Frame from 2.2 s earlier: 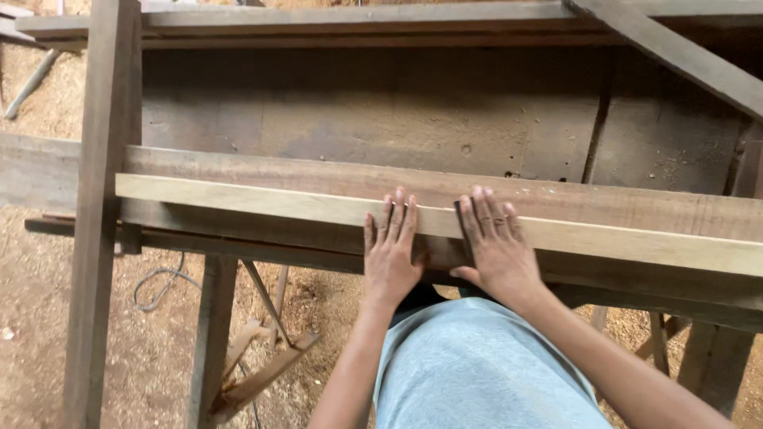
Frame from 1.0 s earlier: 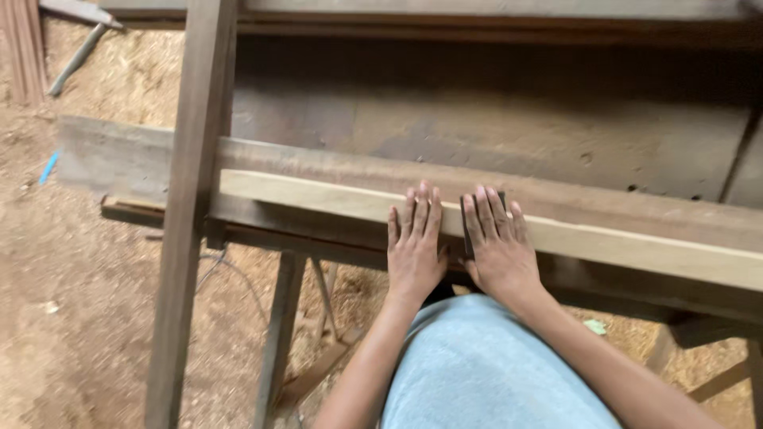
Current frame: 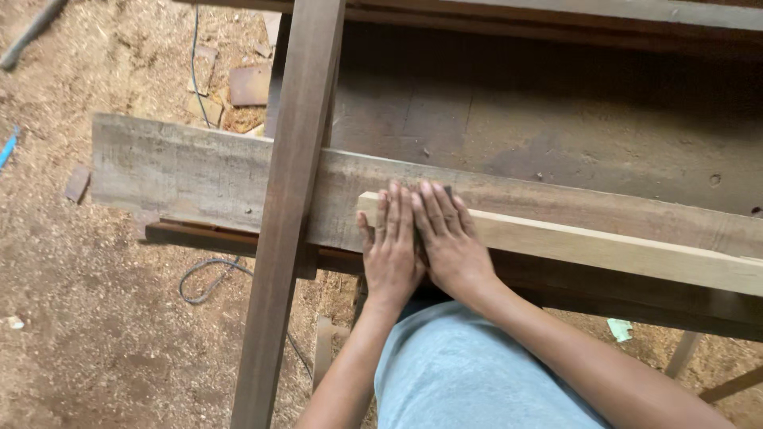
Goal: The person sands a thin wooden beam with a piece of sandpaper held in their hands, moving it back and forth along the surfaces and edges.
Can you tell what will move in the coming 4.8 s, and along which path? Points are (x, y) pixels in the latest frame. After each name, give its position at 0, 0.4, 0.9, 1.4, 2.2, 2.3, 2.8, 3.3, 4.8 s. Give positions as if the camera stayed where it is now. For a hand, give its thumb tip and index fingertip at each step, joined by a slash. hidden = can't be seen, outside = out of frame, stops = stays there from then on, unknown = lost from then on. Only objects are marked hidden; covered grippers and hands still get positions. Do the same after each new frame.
long pale wooden beam with a notch: (560, 242) (556, 246) (561, 243) (552, 242) (572, 248) (575, 249) (615, 257) (612, 257) (714, 274)
dark piece of sandpaper: (434, 211) (405, 204) (379, 197) (385, 196) (435, 217) (422, 210) (446, 218) (503, 236) (659, 262)
left hand: (413, 228)/(401, 190) (390, 223)/(371, 183) (367, 241)/(346, 186) (414, 211)/(397, 175) (426, 242)/(426, 212) (420, 235)/(414, 213) (425, 227)/(425, 214) (454, 223)/(452, 207) (625, 246)/(607, 235)
right hand: (431, 244)/(422, 195) (413, 239)/(395, 194) (387, 230)/(365, 190) (432, 236)/(435, 192) (428, 271)/(420, 191) (413, 253)/(395, 184) (412, 256)/(429, 188) (454, 260)/(493, 192) (609, 287)/(672, 224)

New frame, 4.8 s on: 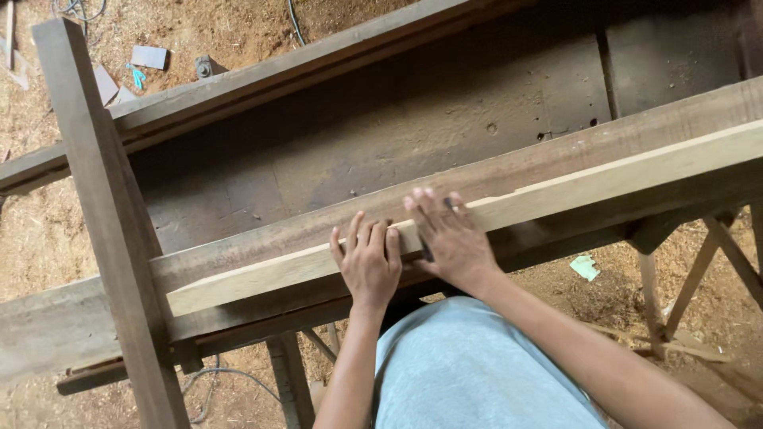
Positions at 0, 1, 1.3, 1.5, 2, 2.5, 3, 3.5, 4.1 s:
long pale wooden beam with a notch: (477, 217) (459, 224) (478, 218) (488, 216) (523, 202) (518, 204) (533, 201) (558, 196) (597, 184)
dark piece of sandpaper: (434, 226) (491, 212) (517, 208) (517, 207) (561, 188) (556, 200) (605, 177) (617, 179) (653, 158)
left hand: (392, 229)/(387, 223) (420, 229)/(415, 218) (459, 226)/(444, 199) (492, 247)/(482, 191) (499, 223)/(510, 191) (507, 231)/(506, 189) (541, 222)/(534, 180) (586, 183)/(576, 161) (622, 170)/(617, 157)
right hand: (417, 264)/(416, 194) (461, 255)/(465, 185) (474, 251)/(488, 176) (500, 239)/(508, 169) (544, 223)/(537, 158) (547, 237)/(539, 169) (557, 223)/(586, 149) (595, 198)/(600, 146) (659, 183)/(644, 149)

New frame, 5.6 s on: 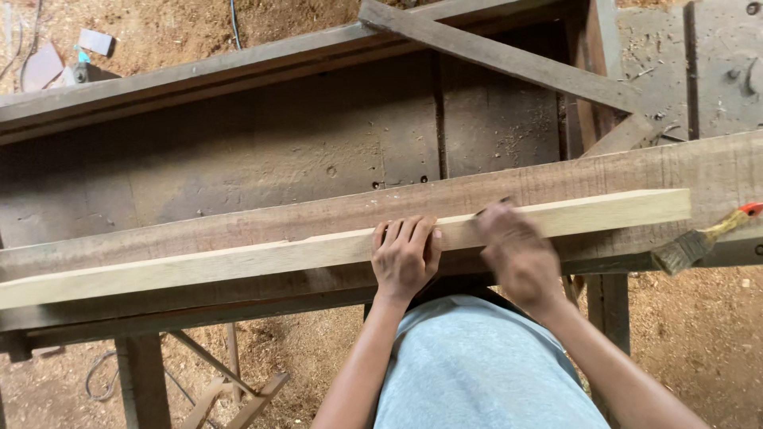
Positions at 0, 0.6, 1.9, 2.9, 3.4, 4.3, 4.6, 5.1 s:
long pale wooden beam with a notch: (340, 248) (340, 247) (355, 247) (355, 232) (336, 234) (336, 215) (342, 217) (335, 232)
dark piece of sandpaper: (497, 218) (519, 207) (569, 207) (635, 168) (622, 178) (615, 140) (613, 141) (565, 182)
left hand: (435, 230)/(430, 222) (434, 230)/(430, 220) (533, 215)/(523, 206) (554, 200)/(514, 195) (513, 233)/(512, 186) (554, 204)/(499, 154) (521, 228)/(523, 154) (522, 241)/(525, 167)
right hand: (485, 252)/(481, 217) (498, 244)/(496, 209) (563, 231)/(567, 195) (617, 189)/(616, 156) (609, 198)/(609, 166) (606, 142)/(603, 113) (597, 151)/(595, 125) (560, 199)/(557, 167)

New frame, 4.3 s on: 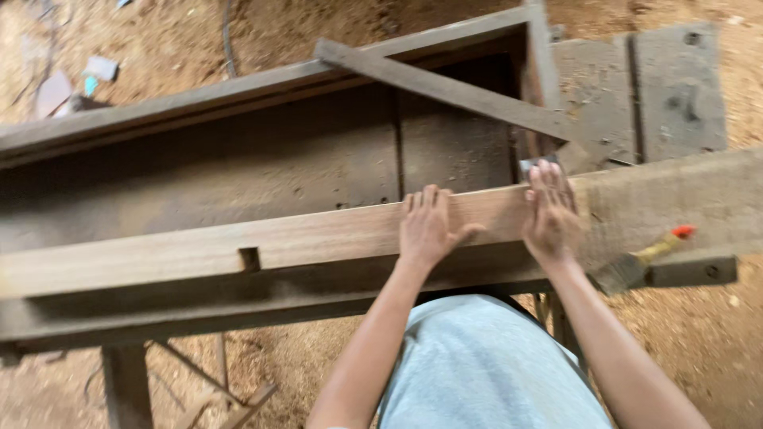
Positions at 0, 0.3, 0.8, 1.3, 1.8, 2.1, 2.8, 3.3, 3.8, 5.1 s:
long pale wooden beam with a notch: (286, 241) (295, 242) (293, 254) (294, 252) (300, 253) (293, 251) (289, 250) (286, 253) (257, 262) (213, 265)
dark piece of sandpaper: (539, 173) (538, 173) (498, 210) (490, 206) (431, 239) (382, 251) (356, 258) (325, 223) (282, 249) (232, 247)
left hand: (493, 229)/(446, 182) (467, 252)/(463, 183) (471, 263)/(470, 194) (456, 269)/(435, 202) (416, 275)/(402, 223) (379, 292)/(364, 236) (349, 288)/(325, 238) (305, 298)/(254, 248) (255, 297)/(236, 240) (208, 303)/(172, 252)
right hand: (529, 175)/(528, 147) (523, 183)/(524, 157) (495, 226)/(490, 196) (483, 240)/(472, 212) (439, 257)/(428, 228) (396, 261)/(384, 236) (372, 264)/(363, 238) (322, 255)/(318, 234) (283, 270)/(281, 246) (230, 277)/(221, 262)

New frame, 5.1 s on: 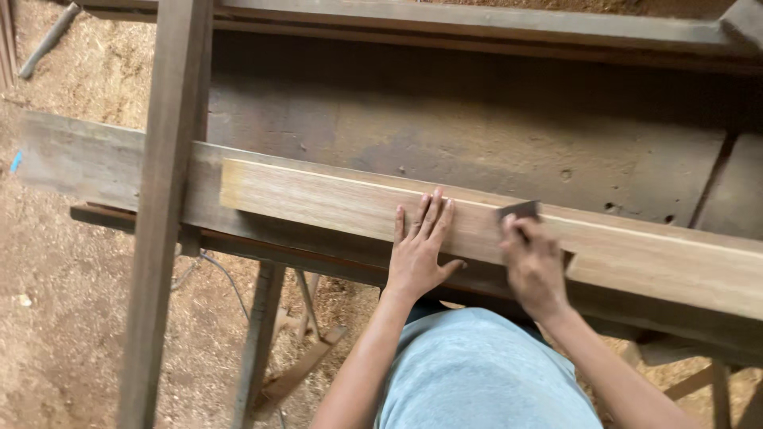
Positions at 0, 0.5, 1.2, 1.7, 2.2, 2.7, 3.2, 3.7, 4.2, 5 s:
long pale wooden beam with a notch: (495, 232) (450, 228) (410, 220) (378, 209) (357, 206) (368, 214) (405, 219) (404, 227) (418, 208) (402, 225)
dark piece of sandpaper: (519, 218) (445, 225) (412, 206) (314, 200) (264, 187) (316, 202) (362, 212) (361, 211) (361, 200) (341, 221)
left hand: (463, 269)/(449, 201) (399, 268)/(404, 207) (346, 248)/(340, 193) (308, 234)/(272, 184) (280, 227)/(239, 192) (293, 236)/(250, 187) (327, 237)/(327, 175) (325, 245)/(326, 201) (336, 225)/(319, 183) (305, 225)/(301, 187)
right hand: (500, 250)/(497, 231) (423, 251)/(446, 215) (362, 241)/(402, 204) (302, 240)/(313, 194) (255, 224)/(255, 180) (311, 248)/(309, 206) (349, 249)/(354, 185) (345, 253)/(354, 179) (359, 232)/(343, 171) (323, 248)/(338, 185)

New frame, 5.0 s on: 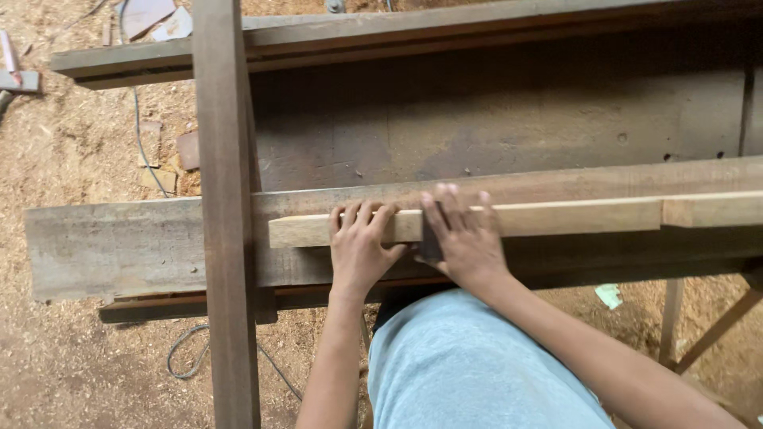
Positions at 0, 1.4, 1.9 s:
long pale wooden beam with a notch: (519, 218) (586, 215) (566, 215)
dark piece of sandpaper: (439, 234) (590, 220) (543, 228)
left hand: (403, 249)/(394, 209) (510, 244)/(530, 204) (473, 251)/(490, 187)
right hand: (422, 268)/(430, 198) (597, 244)/(590, 181) (532, 262)/(537, 190)

